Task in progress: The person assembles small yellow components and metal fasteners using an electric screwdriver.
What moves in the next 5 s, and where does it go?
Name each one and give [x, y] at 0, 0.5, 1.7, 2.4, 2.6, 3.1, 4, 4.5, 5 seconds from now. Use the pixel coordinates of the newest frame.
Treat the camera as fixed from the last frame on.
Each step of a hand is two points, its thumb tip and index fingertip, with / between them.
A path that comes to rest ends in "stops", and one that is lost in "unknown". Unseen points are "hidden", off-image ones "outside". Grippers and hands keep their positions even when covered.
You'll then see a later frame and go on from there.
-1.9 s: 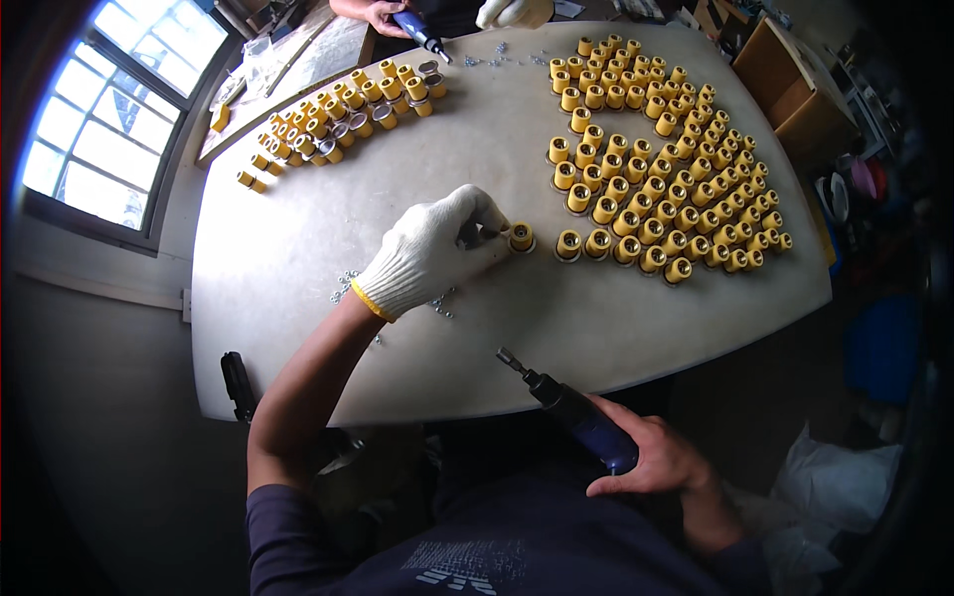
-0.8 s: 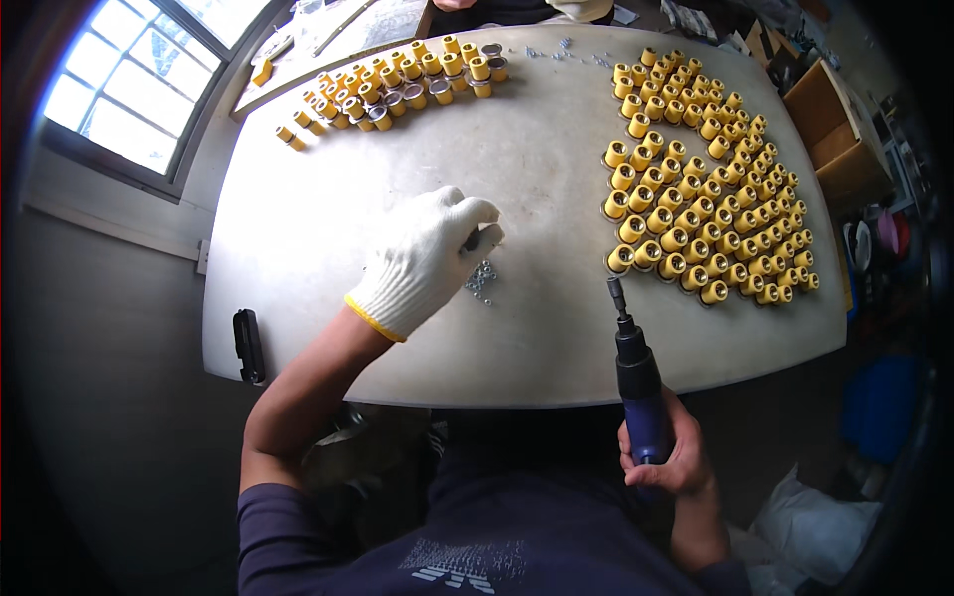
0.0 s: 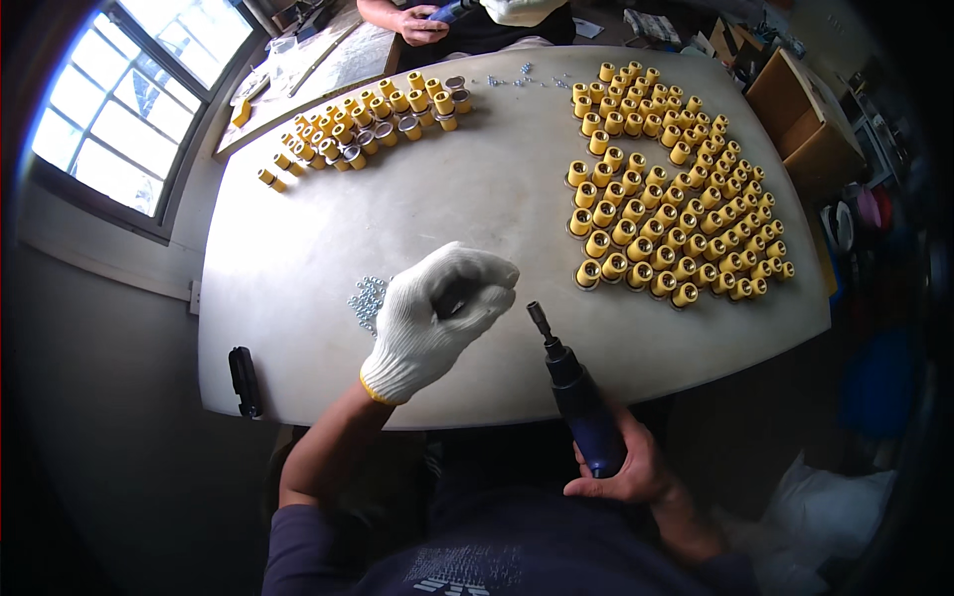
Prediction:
blue electric screwdriver: [581, 405] [569, 409] [580, 407] [554, 419] [544, 424] [555, 431] [563, 441] [589, 433] [620, 420]
yellow cylindrical component: hidden hidden [437, 99] [446, 314] [445, 338] [476, 361] [540, 284] [569, 248] [575, 247]
small silver nut: [514, 288] [511, 315] [532, 322] [478, 339] [463, 348] hidden hidden hidden hidden
left hand: [501, 296]/[500, 283] [506, 331]/[500, 308] [456, 99]/[435, 101] [439, 277]/[458, 306] [448, 294]/[455, 331] [480, 324]/[478, 348] [501, 370]/[498, 364] [564, 267]/[551, 240] [546, 268]/[541, 253]
right hand: [567, 494]/[583, 387] [557, 495]/[576, 385] [566, 492]/[588, 390] [551, 499]/[567, 389] [544, 500]/[559, 393] [554, 500]/[564, 400] [585, 523]/[560, 428] [593, 509]/[597, 410] [618, 506]/[617, 404]

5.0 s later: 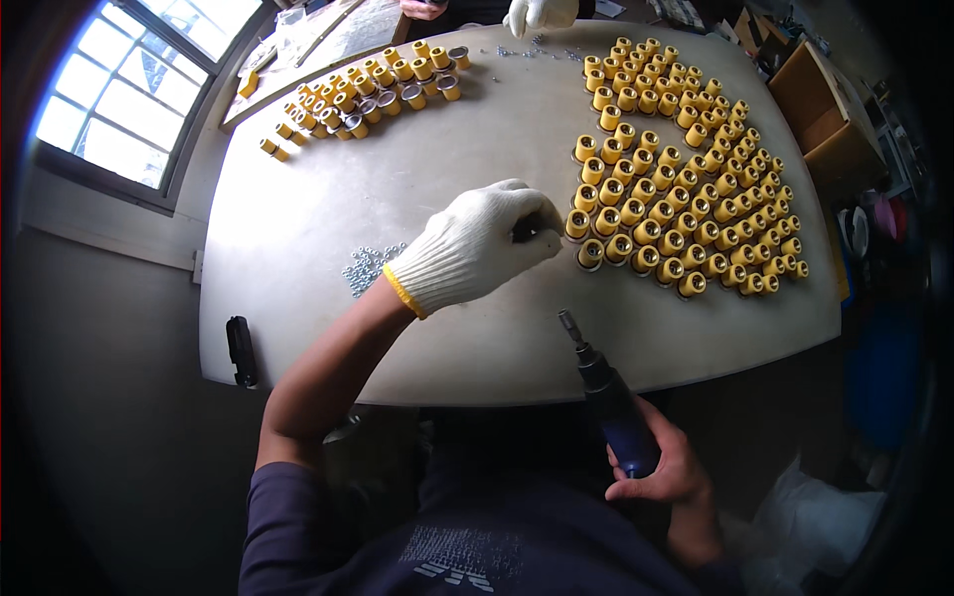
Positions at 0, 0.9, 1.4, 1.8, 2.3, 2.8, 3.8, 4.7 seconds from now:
blue electric screwdriver: [614, 411] [587, 384] [519, 423] [511, 425] [526, 395] [564, 352] [565, 342] [509, 407]
yellow cylindrical component: hidden hidden hidden hidden hidden hidden [275, 183] [386, 329]
small silver nut: hidden hidden [412, 361] [393, 362] [411, 345] [510, 264] [514, 244] hidden
left hand: [544, 246]/[541, 231] [459, 309]/[451, 300] [395, 332]/[405, 354] [380, 336]/[386, 353] [400, 329]/[420, 340] [267, 171]/[249, 172] [287, 181]/[287, 179] [385, 278]/[402, 312]
right hand: [604, 501]/[613, 393] [600, 486]/[582, 377] [521, 488]/[524, 392] [515, 483]/[511, 393] [536, 463]/[527, 364] [549, 448]/[564, 332] [546, 437]/[566, 325] [518, 476]/[519, 374]

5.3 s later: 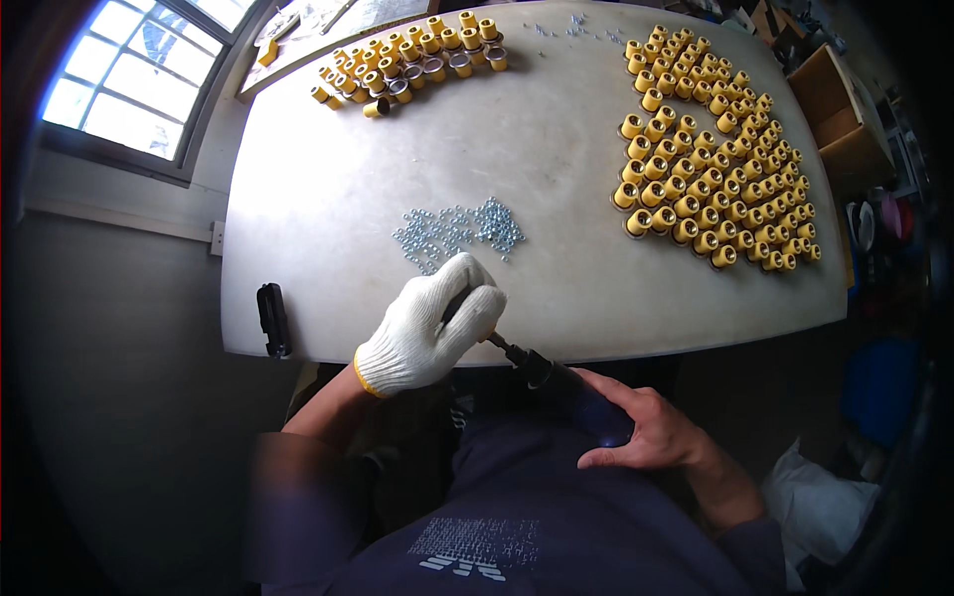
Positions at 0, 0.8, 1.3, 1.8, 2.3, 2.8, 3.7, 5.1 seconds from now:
blue electric screwdriver: [574, 398] [611, 387] [620, 389] [629, 376] [618, 369] [616, 366] [588, 350] [597, 328]
yellow cylindrical component: [480, 329] [505, 295] [607, 223] [625, 215] stops
small silver nut: hidden hidden hidden hidden hidden hidden [497, 273] [539, 250]
left hand: [491, 292]/[481, 307] [515, 312]/[523, 297] [597, 229]/[581, 213] [513, 199]/[514, 190] [493, 197]/[483, 198] [486, 205]/[474, 204] [493, 249]/[494, 269] [367, 121]/[354, 110]
right hand: [579, 461]/[578, 362] [619, 466]/[614, 351] [623, 463]/[625, 362] [627, 454]/[634, 355] [615, 449]/[621, 349] [612, 447]/[622, 343] [584, 421]/[594, 318] [585, 415]/[600, 305]

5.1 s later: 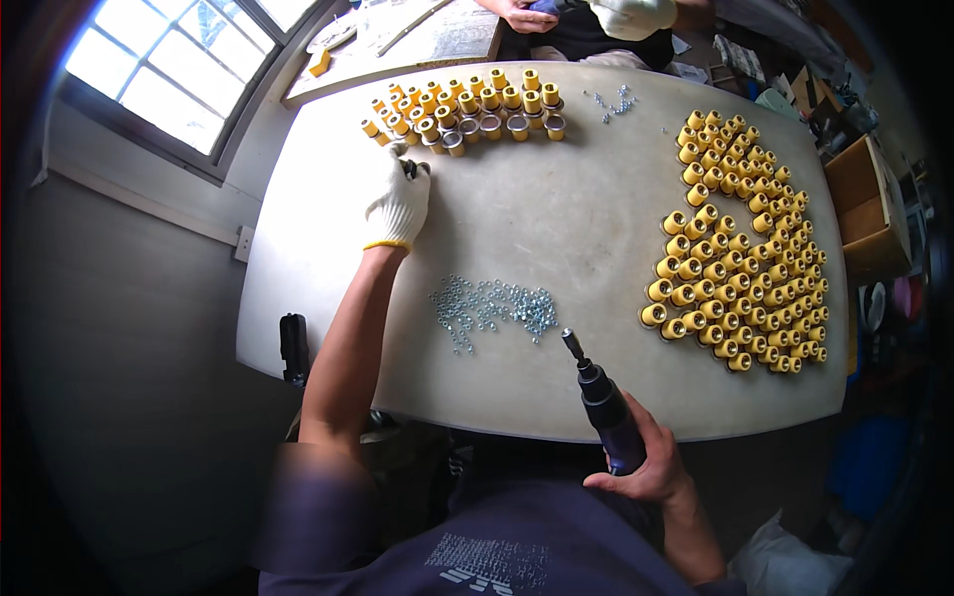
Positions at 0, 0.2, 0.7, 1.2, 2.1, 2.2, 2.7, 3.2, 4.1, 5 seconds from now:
blue electric screwdriver: [608, 413] [612, 411] [579, 435] [569, 440] [571, 454] [570, 460] [580, 463] [623, 458] [631, 453] [621, 416]
yellow cylindrical component: [408, 167] [388, 200] [445, 300] [471, 341] [503, 387] [502, 395] [504, 389] [597, 299] [641, 285] [641, 285]
small silver nut: [566, 332] [570, 325] [515, 365] [495, 364] hidden hidden hidden hidden hidden hidden
left hand: [413, 165]/[401, 152] [390, 197]/[397, 182] [444, 250]/[454, 292] [474, 284]/[487, 334] [512, 345]/[507, 369] [511, 353]/[506, 373] [522, 379]/[516, 380] [600, 316]/[597, 294] [608, 290]/[604, 274] [441, 285]/[444, 281]
right hand: [583, 489]/[614, 392] [584, 487]/[616, 390] [570, 500]/[596, 410] [566, 502]/[589, 415] [568, 516]/[585, 427] [570, 524]/[579, 434] [594, 531]/[573, 448] [615, 526]/[626, 434] [624, 532]/[636, 438] [603, 503]/[614, 415]

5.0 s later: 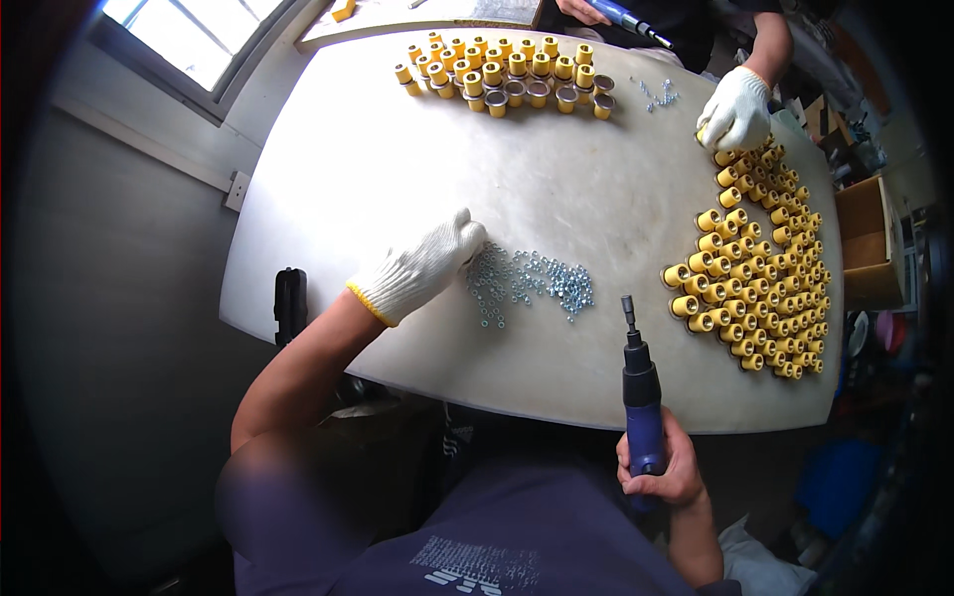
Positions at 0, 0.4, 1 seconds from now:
blue electric screwdriver: [642, 402] [597, 403] hidden
small silver nut: hidden [514, 260] [552, 312]
left hand: [467, 248]/[470, 243] [501, 264]/[497, 261] [544, 319]/[541, 302]
right hand: [622, 490]/[633, 402] [575, 489]/[600, 383] unknown

